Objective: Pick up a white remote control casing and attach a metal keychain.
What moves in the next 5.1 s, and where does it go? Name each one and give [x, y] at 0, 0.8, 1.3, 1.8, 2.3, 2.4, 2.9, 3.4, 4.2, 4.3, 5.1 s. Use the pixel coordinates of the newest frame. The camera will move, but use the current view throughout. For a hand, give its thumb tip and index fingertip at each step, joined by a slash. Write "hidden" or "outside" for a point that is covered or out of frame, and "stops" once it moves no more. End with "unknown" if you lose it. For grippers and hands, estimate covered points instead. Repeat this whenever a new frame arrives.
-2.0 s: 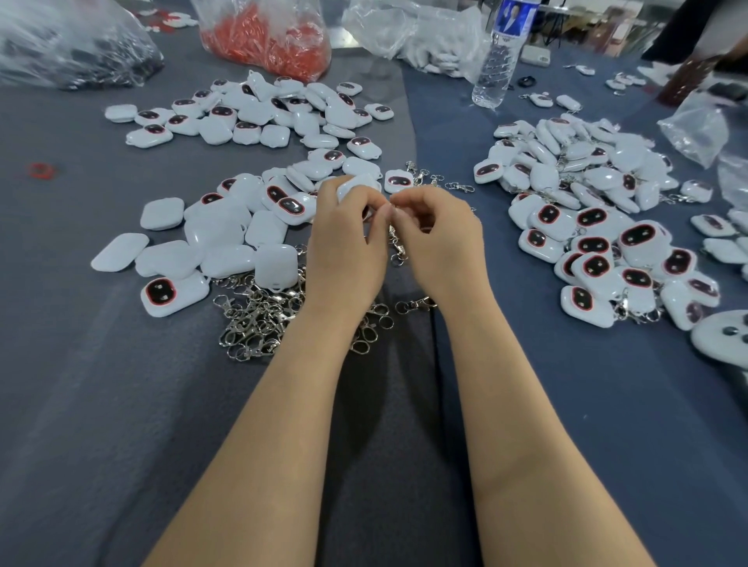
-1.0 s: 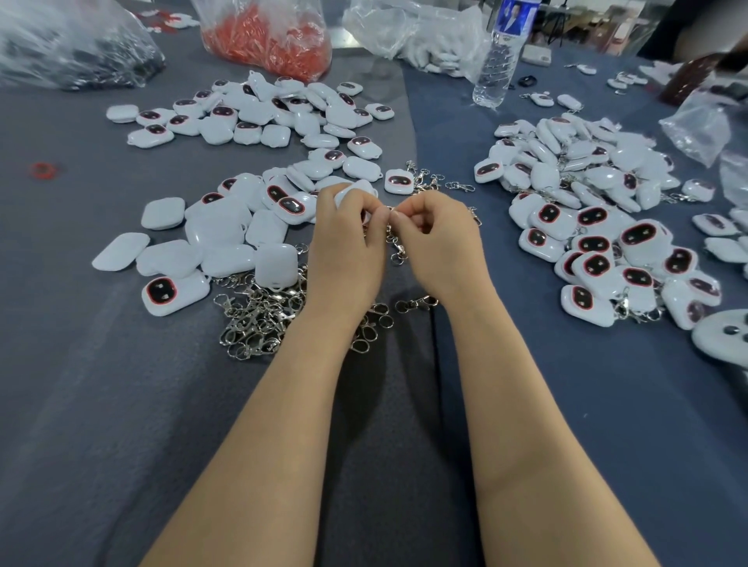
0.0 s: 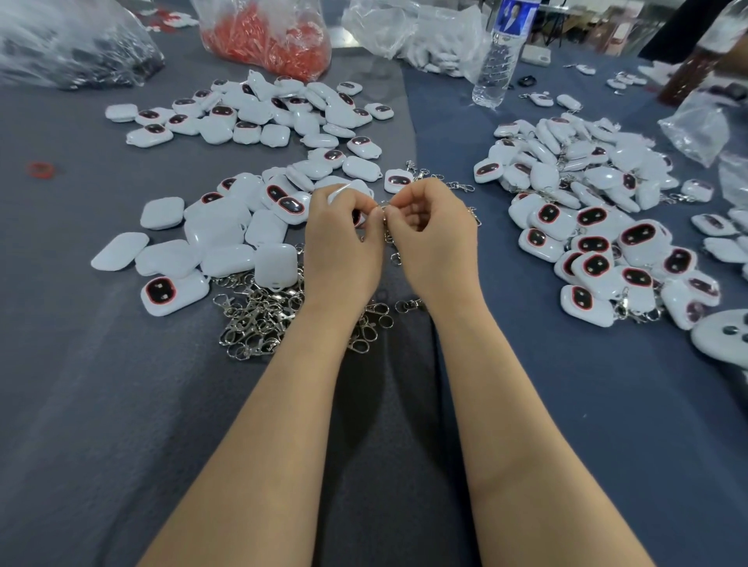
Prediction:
white remote casing with red-rimmed black panel: [351, 201] [355, 204] [367, 214] [368, 218] [368, 220] [367, 220] [365, 220] [357, 217] [352, 219] [352, 210] [351, 203]
silver metal keychain clasp: [385, 208] [385, 214] [400, 213] [396, 214] [397, 213] [396, 214] [392, 214] [384, 217] stops
left hand: [375, 210]/[379, 213] [374, 216]/[376, 219] [375, 211]/[378, 178] [378, 216]/[369, 191] [377, 220]/[369, 196] [375, 221]/[368, 197] [374, 219]/[364, 195] [364, 215]/[355, 191] [365, 210]/[378, 198] [377, 217]/[380, 212] [369, 212]/[371, 212]
right hand: [391, 209]/[392, 205] [389, 223]/[391, 217] [410, 214]/[405, 209] [405, 219]/[396, 216] [408, 216]/[400, 216] [407, 218]/[398, 216] [405, 220]/[396, 217] [396, 227]/[384, 225] [396, 213]/[400, 208] [391, 215]/[394, 209] [385, 214]/[388, 210]

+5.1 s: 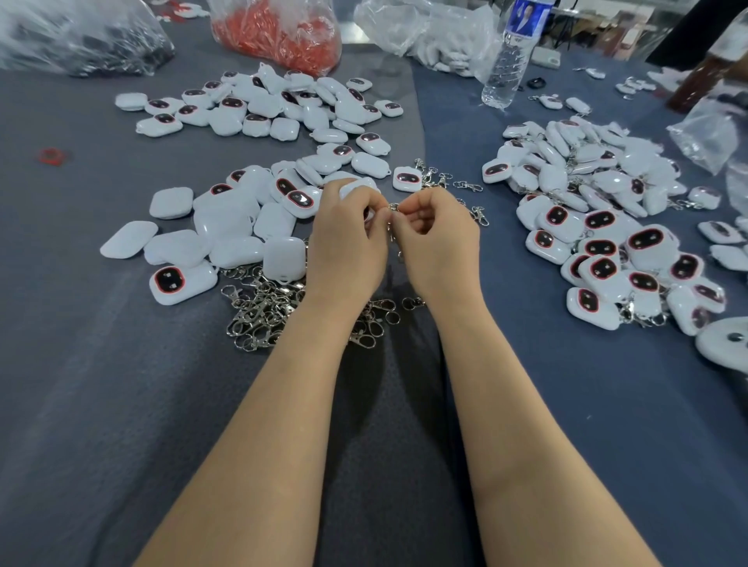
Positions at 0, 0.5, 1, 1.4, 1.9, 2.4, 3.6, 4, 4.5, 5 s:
white remote casing with red-rimmed black panel: [361, 199] [354, 204] [366, 207] [374, 213] [369, 216] [365, 202] [359, 214] [356, 216] [359, 215] [367, 211]
silver metal keychain clasp: [393, 209] [388, 213] [399, 208] [401, 211] [395, 214] [398, 203] [380, 200] stops
left hand: [378, 208]/[381, 208] [372, 212]/[378, 213] [373, 202]/[386, 180] [382, 213]/[384, 186] [372, 213]/[372, 186] [364, 203]/[374, 183] [360, 210]/[377, 203] [359, 214]/[367, 204] [359, 213]/[368, 203] [372, 215]/[387, 202]
right hand: [395, 210]/[398, 207] [385, 219]/[393, 218] [404, 218]/[403, 219] [401, 223]/[401, 223] [398, 226]/[396, 227] [393, 207]/[396, 193] [383, 206]/[377, 198] [390, 203]/[382, 208] [385, 205]/[379, 200] [390, 198]/[383, 196]

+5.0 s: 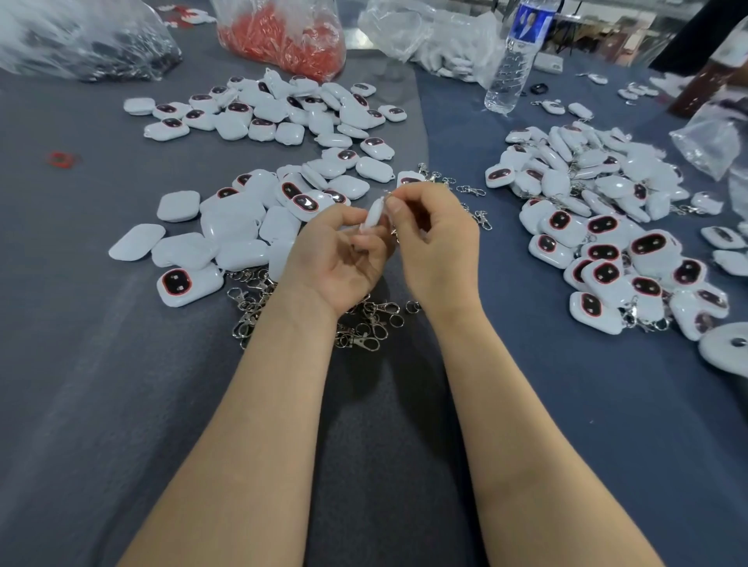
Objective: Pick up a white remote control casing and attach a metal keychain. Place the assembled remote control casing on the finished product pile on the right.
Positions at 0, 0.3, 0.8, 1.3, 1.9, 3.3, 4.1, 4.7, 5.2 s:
white remote casing with red-rimmed black panel: [373, 215] [355, 206] [430, 215] [623, 256] [652, 241] [646, 257] stops
white remote casing with red-rimmed black panel: [279, 260] [279, 260] [279, 260] [279, 260] [279, 260] [373, 206] [347, 209] [367, 229] [364, 226]
left hand: [376, 219]/[391, 206] [356, 204]/[364, 184] [431, 206]/[418, 186] [603, 252]/[595, 228] [593, 243]/[606, 243] [357, 203]/[374, 199] [366, 190]/[333, 181] [405, 217]/[407, 228] [387, 209]/[391, 212]
right hand: [394, 203]/[388, 201] [394, 215]/[388, 223] [448, 201]/[439, 206] [638, 258]/[643, 250] [637, 256]/[648, 231] [403, 217]/[396, 204] [412, 218]/[406, 198] [416, 216]/[399, 194] [402, 215]/[394, 222]

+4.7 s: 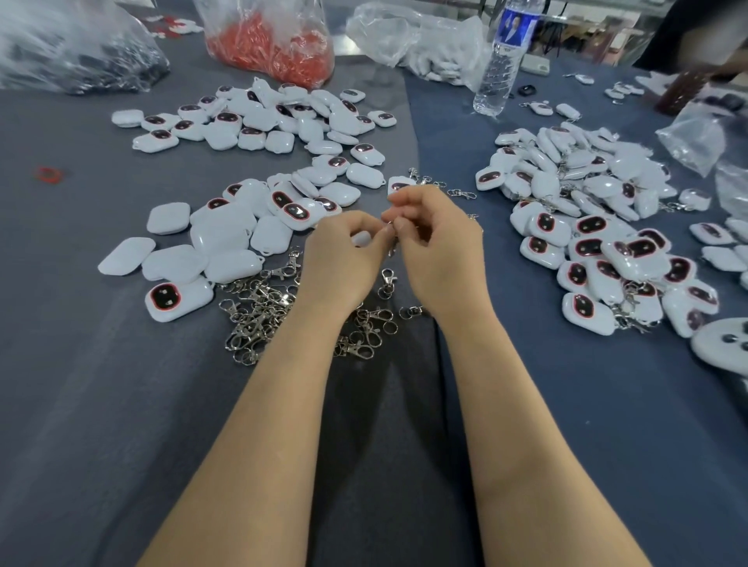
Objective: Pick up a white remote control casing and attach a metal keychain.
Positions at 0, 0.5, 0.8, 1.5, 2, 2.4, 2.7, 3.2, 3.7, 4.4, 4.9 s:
white remote casing with red-rimmed black panel: [359, 236] [356, 233] [360, 233] [359, 233] [359, 231] [362, 233] [361, 233] [357, 235] [356, 251] [369, 234] [362, 239]
silver metal keychain clasp: [392, 224] [386, 218] [386, 218] [385, 218] [384, 217] [387, 219] [386, 220] [381, 227] [380, 238] [399, 229] [388, 237]
left hand: [396, 224]/[398, 235] [378, 216]/[382, 219] [386, 215]/[384, 226] [381, 213]/[382, 216] [378, 211]/[383, 221] [378, 217]/[383, 222] [376, 216]/[382, 220] [370, 218]/[376, 222] [332, 175]/[337, 238] [377, 228]/[387, 221] [374, 231]/[375, 226]
right hand: [407, 222]/[390, 201] [393, 221]/[385, 229] [397, 217]/[387, 223] [396, 217]/[384, 225] [390, 223]/[387, 215] [391, 225]/[390, 221] [391, 226]/[390, 221] [384, 235]/[384, 233] [391, 240]/[388, 237] [411, 234]/[404, 229] [399, 239]/[392, 237]

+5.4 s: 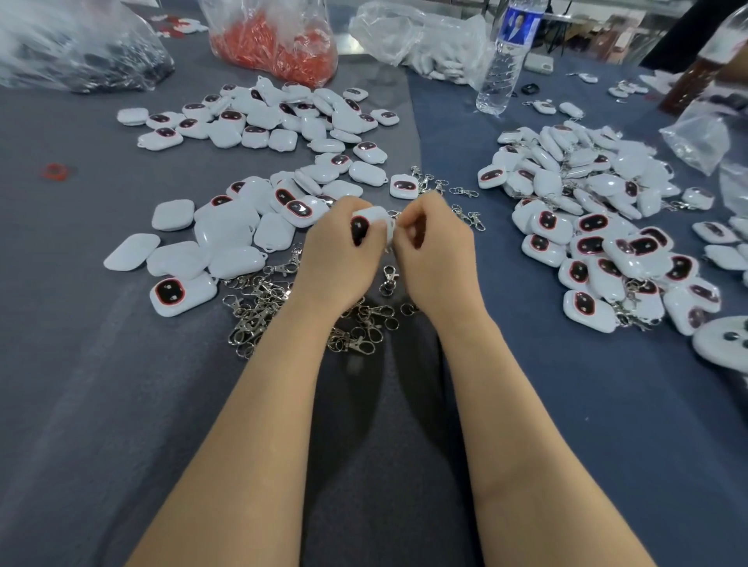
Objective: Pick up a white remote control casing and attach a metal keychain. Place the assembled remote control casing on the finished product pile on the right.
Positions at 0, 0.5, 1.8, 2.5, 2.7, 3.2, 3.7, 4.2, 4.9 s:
white remote casing with red-rimmed black panel: [369, 227] [360, 225] [357, 218] [359, 225] [357, 225] [348, 223] [557, 211] [622, 233] [605, 233]
silver metal keychain clasp: [394, 224] [383, 217] [379, 209] [376, 208] [378, 216] [371, 243] hidden hidden hidden
left hand: [376, 216]/[379, 213] [360, 214]/[367, 217] [351, 212]/[356, 214] [370, 217]/[383, 216] [358, 219]/[365, 216] [354, 210]/[336, 200] [558, 211]/[558, 192] [608, 229]/[598, 217] [434, 192]/[441, 180]
right hand: [400, 229]/[399, 224] [390, 213]/[382, 221] [385, 210]/[379, 218] [388, 211]/[376, 206] [388, 216]/[377, 221] [401, 221]/[388, 207] [572, 221]/[571, 219] [630, 244]/[640, 245] [455, 214]/[452, 216]

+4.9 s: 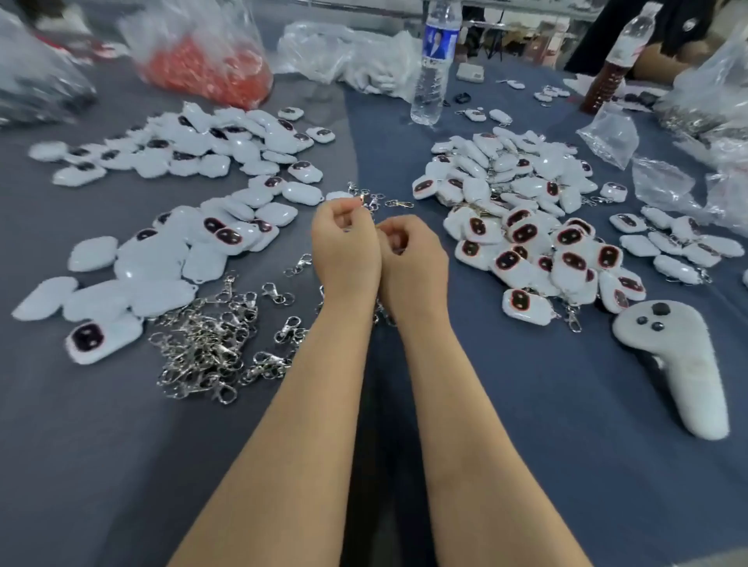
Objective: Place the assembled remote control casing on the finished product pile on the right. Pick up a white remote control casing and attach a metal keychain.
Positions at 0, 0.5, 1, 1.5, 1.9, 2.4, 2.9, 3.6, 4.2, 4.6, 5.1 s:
white remote casing with red-rimmed black panel: [234, 236] [215, 228] [251, 208] [236, 245] [222, 237] [274, 249] [269, 245] [270, 242] [277, 241] stops
silver metal keychain clasp: [277, 293] [277, 293] [277, 293] [277, 293] [282, 282] [317, 233] [308, 239] [295, 246] [294, 241] [291, 243] [299, 249]
left hand: [356, 211]/[361, 198] [179, 231]/[176, 213] [205, 173]/[216, 209] [235, 223]/[245, 224] [239, 226]/[238, 220] [309, 241]/[297, 243] [296, 240]/[284, 233] [285, 235]/[277, 224] [287, 237]/[279, 223] [282, 238]/[275, 226] [291, 243]/[282, 239]
right hand: [377, 231]/[373, 232] [206, 266]/[207, 222] [254, 219]/[252, 210] [271, 278]/[296, 263] [283, 286]/[293, 271] [326, 226]/[318, 228] [313, 233]/[307, 229] [294, 240]/[299, 238] [291, 237]/[298, 239] [292, 242]/[297, 245] [300, 251]/[303, 250]

